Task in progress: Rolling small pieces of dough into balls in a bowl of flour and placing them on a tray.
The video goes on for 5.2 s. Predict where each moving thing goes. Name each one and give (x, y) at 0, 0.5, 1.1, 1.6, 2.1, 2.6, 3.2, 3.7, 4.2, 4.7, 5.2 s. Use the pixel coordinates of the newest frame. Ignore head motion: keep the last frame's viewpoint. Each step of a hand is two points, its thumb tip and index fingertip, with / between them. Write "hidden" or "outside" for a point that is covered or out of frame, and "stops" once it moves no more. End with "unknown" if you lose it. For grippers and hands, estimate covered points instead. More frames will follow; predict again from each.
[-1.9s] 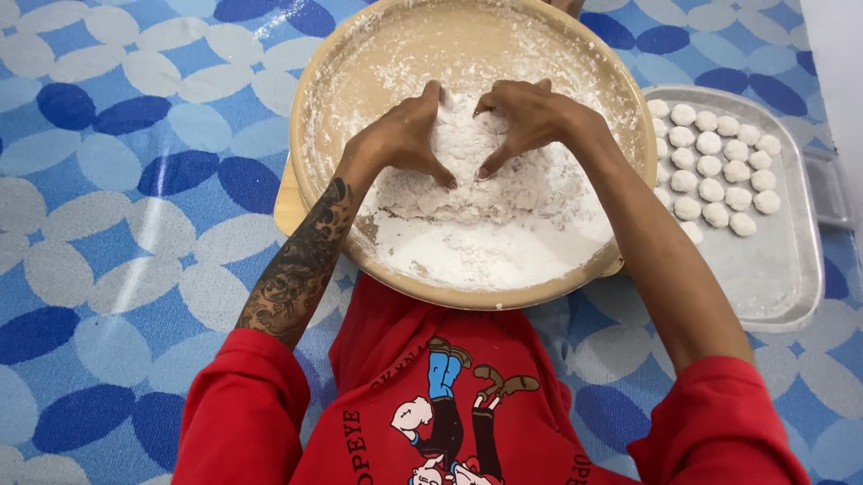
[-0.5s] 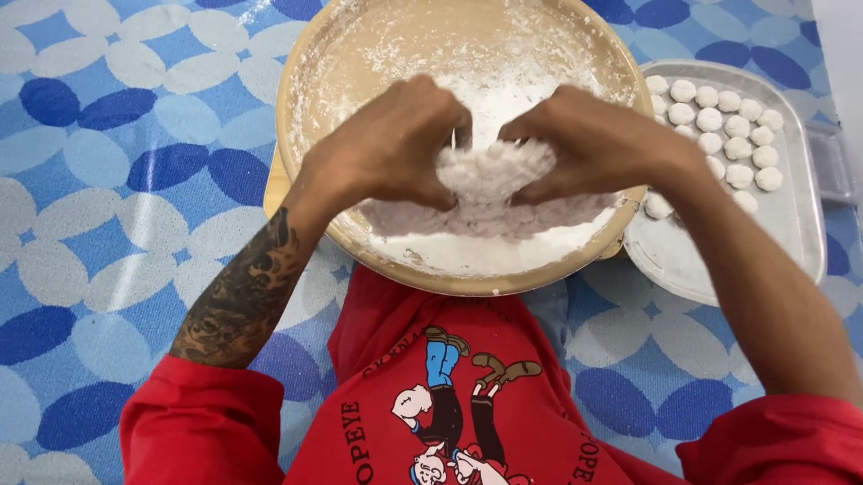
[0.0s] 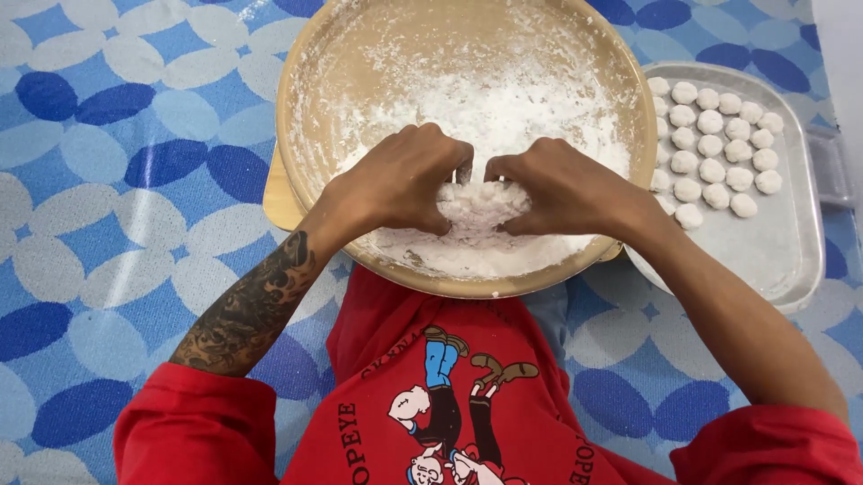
large floury dough lump: (480, 216) (489, 205) (497, 198) (522, 206) (492, 142) (469, 128) (468, 128) (489, 124) (499, 127) (503, 128) (508, 129)
small dough piece: hidden hidden hidden hidden hidden hidden hidden hidden hidden (575, 162) (558, 154)
left hand: (436, 221)/(438, 185) (427, 214)/(448, 170) (448, 216)/(464, 165) (475, 221)/(494, 171) (448, 155)/(461, 95) (438, 125)/(447, 73) (432, 125)/(435, 74) (488, 150)/(503, 125) (488, 147)/(495, 126) stops
right hand: (513, 227)/(498, 191) (519, 227)/(500, 178) (546, 218)/(521, 170) (569, 213)/(537, 173) (527, 150)/(512, 92) (503, 116)/(493, 52) (535, 167)/(524, 128) (533, 147)/(520, 126) (526, 158)/(518, 143) (571, 178)/(574, 155) (540, 160)/(549, 147)

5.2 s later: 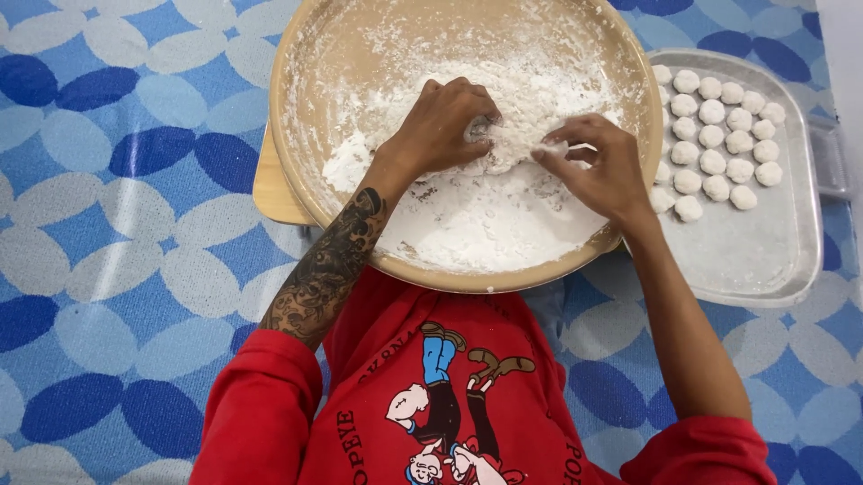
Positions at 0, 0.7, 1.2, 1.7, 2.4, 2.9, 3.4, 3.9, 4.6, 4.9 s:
large floury dough lump: (504, 127) (499, 126) (501, 123) (456, 111) stops
small dough piece: (554, 151) (570, 172) (573, 180) (515, 163) (516, 162) (521, 197) (529, 192) (528, 188) (495, 196) (487, 198)
left hand: (486, 147)/(491, 123) (484, 146)/(492, 125) (485, 147)/(493, 133) (508, 174)/(526, 138) (524, 178)/(511, 143) (478, 138)/(477, 117) (473, 143)/(474, 125) stops
right hand: (536, 157)/(545, 144) (562, 183)/(564, 159) (589, 205)/(583, 162) (569, 187)/(569, 139) (517, 170)/(533, 142) (518, 206)/(510, 188) (539, 197)/(527, 176) (532, 196)/(530, 167) (493, 199)/(494, 191) (495, 202)/(487, 192)

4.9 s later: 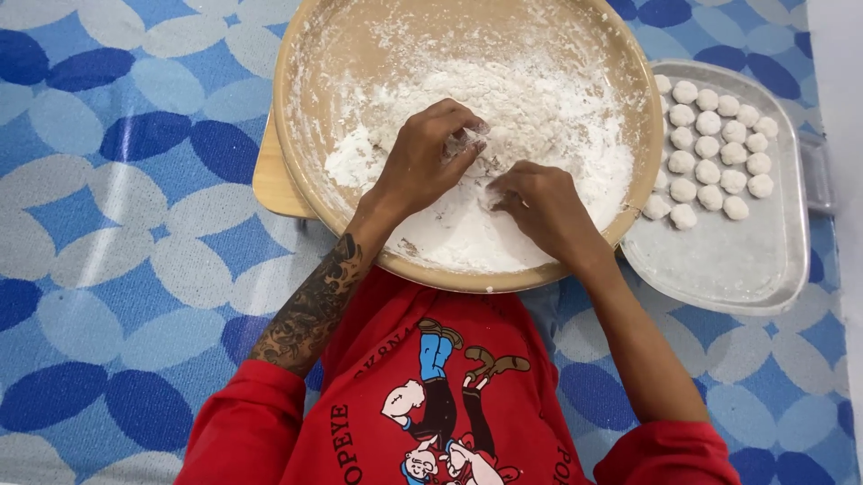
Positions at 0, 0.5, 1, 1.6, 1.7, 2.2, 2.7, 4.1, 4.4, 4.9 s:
small dough piece: (492, 198) (495, 196) (491, 187) (514, 185) (515, 187) (505, 191) (511, 155) (510, 159) (507, 163) (497, 162)
left hand: (478, 142)/(482, 127) (476, 144)/(479, 128) (472, 145)/(476, 128) (471, 144)/(475, 126) (472, 144)/(476, 126) (472, 145)/(476, 130) (501, 161)/(505, 138) (498, 168)/(501, 150) (490, 164)/(493, 142) (482, 170)/(486, 150)
right hand: (500, 202)/(493, 192) (508, 203)/(497, 188) (488, 198)/(489, 192) (514, 200)/(518, 171) (519, 197)/(520, 177) (512, 204)/(502, 188) (519, 162)/(528, 146) (511, 167)/(522, 152) (518, 163)/(528, 158) (503, 168)/(513, 153)

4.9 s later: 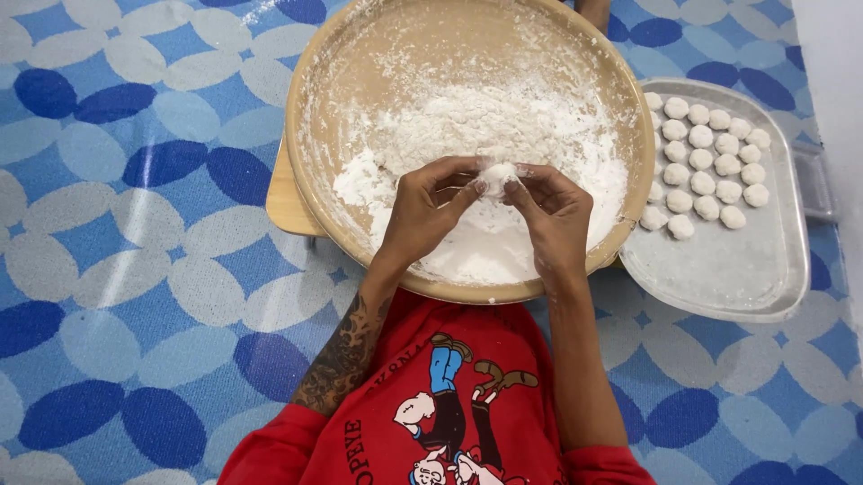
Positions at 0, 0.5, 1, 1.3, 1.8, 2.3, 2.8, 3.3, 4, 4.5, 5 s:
right hand: (504, 184)/(512, 169) (495, 198)/(509, 177) (493, 202)/(509, 181) (500, 195)/(511, 182) (495, 193)/(504, 181) (506, 191)/(521, 176) (488, 201)/(500, 181) (494, 199)/(506, 183) (503, 191)/(504, 182) stops

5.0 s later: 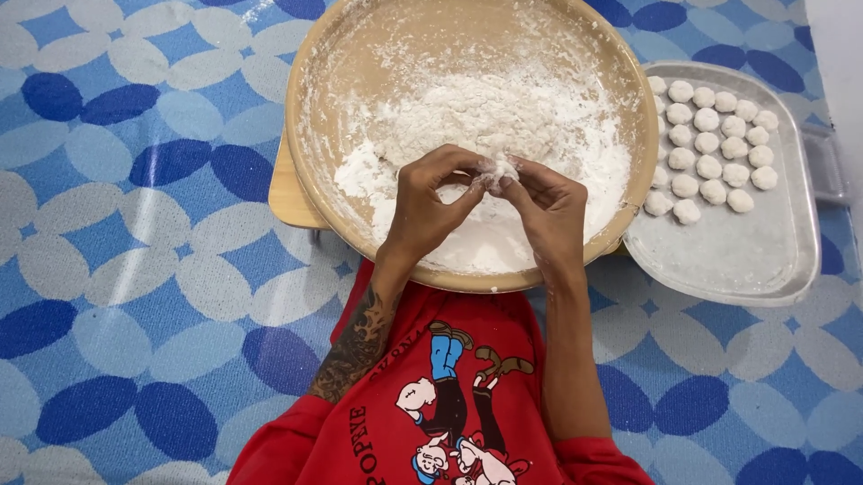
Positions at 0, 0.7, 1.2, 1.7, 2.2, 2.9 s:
left hand: (488, 180)/(489, 163) (489, 183)/(483, 157) (486, 182)/(491, 160) (492, 181)/(487, 153) (486, 173)/(485, 141) (489, 182)/(491, 159)

